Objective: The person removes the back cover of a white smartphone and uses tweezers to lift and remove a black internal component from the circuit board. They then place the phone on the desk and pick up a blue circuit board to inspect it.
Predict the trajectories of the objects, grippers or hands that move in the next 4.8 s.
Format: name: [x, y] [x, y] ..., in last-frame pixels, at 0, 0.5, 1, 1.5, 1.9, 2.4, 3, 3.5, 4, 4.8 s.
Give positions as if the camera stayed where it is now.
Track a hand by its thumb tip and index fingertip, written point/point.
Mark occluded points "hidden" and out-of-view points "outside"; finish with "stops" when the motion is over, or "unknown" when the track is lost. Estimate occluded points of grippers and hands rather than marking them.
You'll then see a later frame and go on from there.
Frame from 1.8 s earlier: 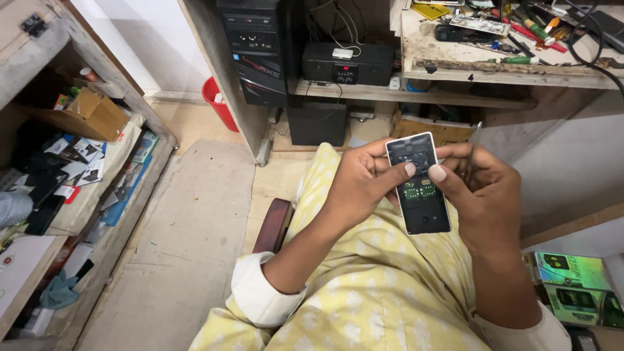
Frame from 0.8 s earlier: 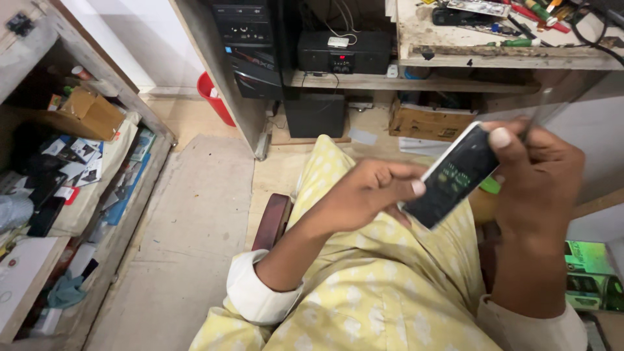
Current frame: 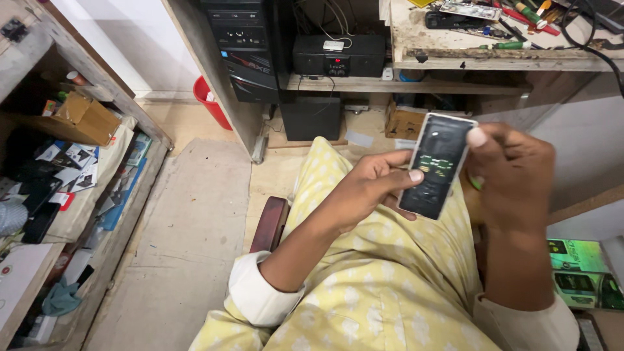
white keypad phone: [438, 166] [374, 139] [376, 116] [375, 77] [373, 77] [384, 92] [403, 145] [407, 175] [408, 184] [419, 190]
metal tweezers: [519, 108] [461, 84] [446, 26] [448, 60] stops
white phone back cover: [470, 10] [470, 10] [470, 10] [462, 13] [482, 8] [490, 32] [409, 149] [407, 180] [409, 185] [420, 190]
left hand: [419, 174]/[438, 166] [378, 133]/[397, 120] [369, 91]/[403, 98] [366, 50]/[400, 58] [367, 54]/[398, 63] [374, 69]/[407, 77] [392, 114]/[426, 141] [388, 144]/[426, 170] [410, 166]/[427, 190] [419, 200]/[429, 207]
right hand: [473, 134]/[467, 138] [465, 88]/[454, 85] [444, 16]/[431, 11] [472, 22]/[477, 9] [497, 15]/[497, 8] [511, 12]/[517, 2] [409, 127]/[417, 96] [421, 158]/[430, 142] [423, 162]/[429, 149] [430, 169]/[428, 161]

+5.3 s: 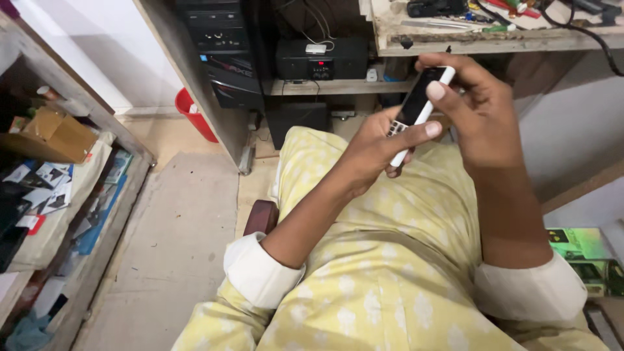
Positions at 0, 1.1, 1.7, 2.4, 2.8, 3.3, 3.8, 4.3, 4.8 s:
white keypad phone: [419, 115] outside [393, 14] outside outside outside stops
left hand: [430, 128]/[424, 133] outside/[391, 10] outside/[396, 3] outside outside outside [428, 1]/outside [423, 5]/[421, 7] outside/[421, 0]
right hand: [433, 90]/[426, 63] outside [405, 16]/[402, 9] [405, 19]/[401, 12] [407, 11]/outside outside outside outside outside

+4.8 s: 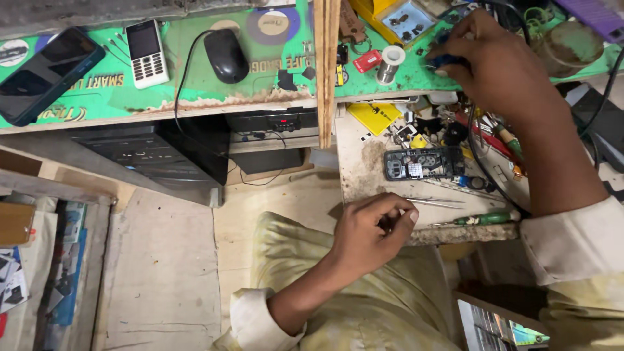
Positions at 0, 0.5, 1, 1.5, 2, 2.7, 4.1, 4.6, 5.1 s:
metal tweezers: [431, 202] [431, 202] [431, 202] [431, 202] [431, 202] hidden [427, 186] [440, 232] [440, 232]
blue circuit board: [444, 54] [512, 72] [418, 179] [419, 175] [418, 181] [401, 195] [379, 189] [379, 189] [370, 203]
left hand: [411, 214]/[410, 212] [410, 205]/[411, 180] [412, 192]/[421, 186] [402, 198]/[416, 188] [402, 205]/[409, 199] [392, 203]/[394, 171] [379, 193]/[372, 165] [383, 195]/[372, 165] [393, 217]/[377, 182]
right hand: [446, 74]/[435, 54] [559, 58]/[542, 61] [435, 154]/[443, 161] [447, 150]/[446, 149] [444, 157]/[446, 159] [420, 172]/[414, 156] [442, 195]/[440, 185] [460, 196]/[465, 198] [522, 260]/[499, 254]

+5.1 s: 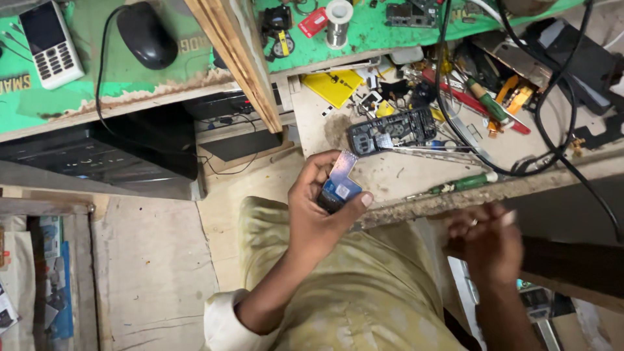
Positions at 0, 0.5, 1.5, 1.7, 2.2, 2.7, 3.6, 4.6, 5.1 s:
blue circuit board: [340, 182] [343, 186] [360, 255] [344, 234] [353, 202] [338, 198] [333, 192] [338, 202] [348, 203]
wooden pull-out desk tray: [453, 125] [451, 126] [464, 164] [454, 170] stops
small phone LCD screen: hidden hidden [362, 113] [362, 113] [362, 113] [361, 110] [495, 70] [383, 112] [372, 111]
left hand: [367, 194]/[345, 158] [368, 198]/[346, 159] [386, 278]/[367, 232] [374, 251]/[353, 209] [346, 190]/[365, 169] [315, 180]/[363, 168] [306, 177]/[354, 161] [324, 190]/[350, 185] [347, 190]/[364, 187]
right hand: [509, 217]/[485, 213] [519, 174]/[504, 163] [555, 247]/[519, 230] [538, 300]/[484, 296] [474, 217]/[467, 192] [380, 129]/[374, 98] [531, 86]/[465, 80] [395, 138]/[383, 99] [425, 239]/[414, 208]

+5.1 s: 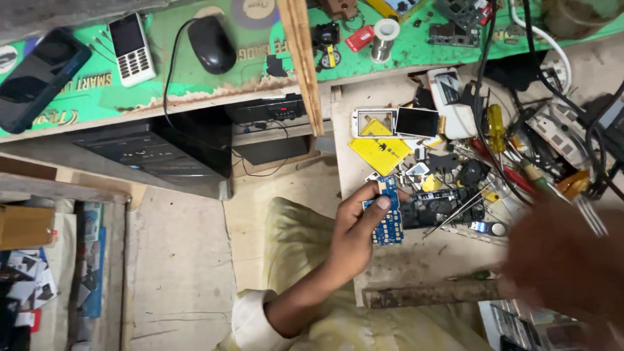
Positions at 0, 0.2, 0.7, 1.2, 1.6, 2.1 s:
blue circuit board: [385, 212] [387, 212] [388, 208] [387, 204] [389, 201] [401, 195]
white keypad membrane sheet: hidden hidden hidden [324, 15] [329, 18] [498, 210]
left hand: [385, 199]/[402, 197] [389, 204]/[401, 197] [399, 211]/[406, 192] [395, 205]/[405, 187] [392, 201]/[404, 183] [400, 208]/[406, 183]
right hand: [467, 251]/[457, 219] [436, 315]/[415, 276] [388, 81]/[371, 66] [326, 24]/[321, 24] [342, 15]/[344, 14] [523, 218]/[526, 183]

